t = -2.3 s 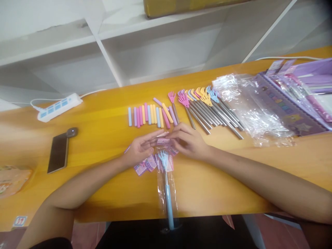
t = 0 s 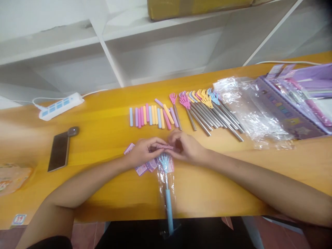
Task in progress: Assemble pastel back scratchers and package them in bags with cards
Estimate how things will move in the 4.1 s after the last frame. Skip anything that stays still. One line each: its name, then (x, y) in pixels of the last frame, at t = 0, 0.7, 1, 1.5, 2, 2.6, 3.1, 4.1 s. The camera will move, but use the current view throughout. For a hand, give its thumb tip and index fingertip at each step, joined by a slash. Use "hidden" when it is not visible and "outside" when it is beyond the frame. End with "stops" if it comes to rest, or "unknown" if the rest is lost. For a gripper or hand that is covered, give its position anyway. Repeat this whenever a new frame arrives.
bagged blue back scratcher with card: (167, 187) (167, 186) (164, 186) (165, 169) hidden outside (328, 99) (328, 99)
left hand: (165, 151)/(167, 146) (161, 149)/(165, 142) (161, 148)/(162, 145) (143, 132)/(150, 126) (146, 137)/(155, 135) (151, 140)/(159, 140) (153, 140)/(159, 144) (126, 114)/(125, 111)
right hand: (166, 150)/(173, 146) (169, 148)/(166, 137) (167, 158)/(169, 157) (166, 182)/(167, 180) outside (299, 94)/(303, 91) unknown

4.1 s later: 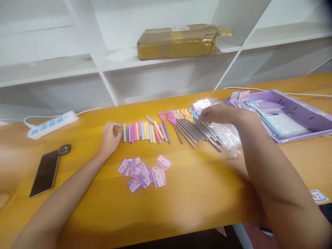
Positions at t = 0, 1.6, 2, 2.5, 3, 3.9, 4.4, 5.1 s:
blue-claw telescopic back scratcher: (203, 124) (217, 95) (174, 138) (173, 139) (172, 140) (163, 132) (165, 136) (161, 140)
light blue handle sleeve: (124, 133) (125, 131) (141, 148) (141, 149) (139, 149) (135, 146) (136, 147) (134, 149)
left hand: (121, 131)/(120, 128) (124, 133)/(128, 132) (138, 150)/(146, 146) (138, 150)/(146, 147) (137, 151)/(145, 147) (134, 146)/(142, 142) (136, 148)/(142, 143) (136, 150)/(137, 150)
right hand: (200, 120)/(206, 123) (213, 95)/(215, 100) (180, 128)/(180, 135) (183, 129)/(180, 135) (182, 131)/(179, 136) (191, 126)/(190, 120) (189, 126)/(184, 123) (186, 132)/(178, 130)

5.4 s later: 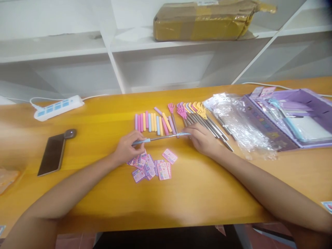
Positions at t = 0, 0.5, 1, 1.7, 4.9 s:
blue-claw telescopic back scratcher: (165, 138) (161, 141) (159, 142) (158, 141) (191, 63)
light blue handle sleeve: (142, 142) (143, 144) (143, 144) (143, 143) (87, 88)
left hand: (142, 143)/(143, 143) (142, 145)/(145, 145) (142, 146)/(145, 145) (143, 145)/(145, 145) (76, 94)/(81, 97)
right hand: (190, 133)/(180, 130) (180, 140)/(172, 137) (176, 141)/(169, 139) (174, 140)/(168, 139) (268, 47)/(285, 44)

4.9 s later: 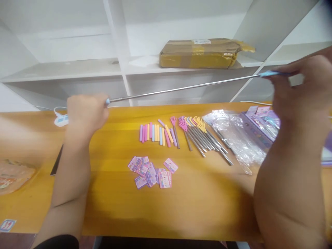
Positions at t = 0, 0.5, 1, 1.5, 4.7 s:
blue-claw telescopic back scratcher: (189, 87) (155, 123) (154, 124) (154, 124) (181, 91)
light blue handle sleeve: (106, 102) hidden hidden hidden (119, 106)
left hand: (98, 107)/(100, 109) (136, 128)/(139, 130) (136, 129)/(138, 130) (138, 129)/(138, 130) (113, 111)/(114, 113)
right hand: (253, 77)/(267, 75) (178, 117)/(178, 127) (172, 121)/(174, 126) (174, 123)/(170, 126) unknown

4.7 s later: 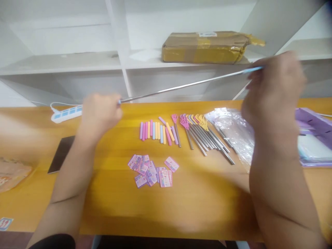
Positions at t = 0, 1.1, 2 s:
blue-claw telescopic back scratcher: (184, 86) (153, 121) (154, 122)
left hand: (112, 107)/(113, 109) (136, 126)/(137, 128) (138, 125)/(137, 127)

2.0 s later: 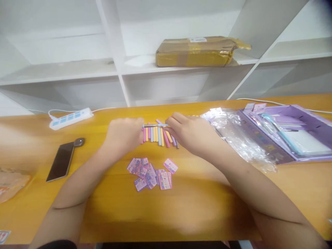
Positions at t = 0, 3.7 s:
right hand: (164, 128)/(173, 130) (187, 112)/(181, 114)

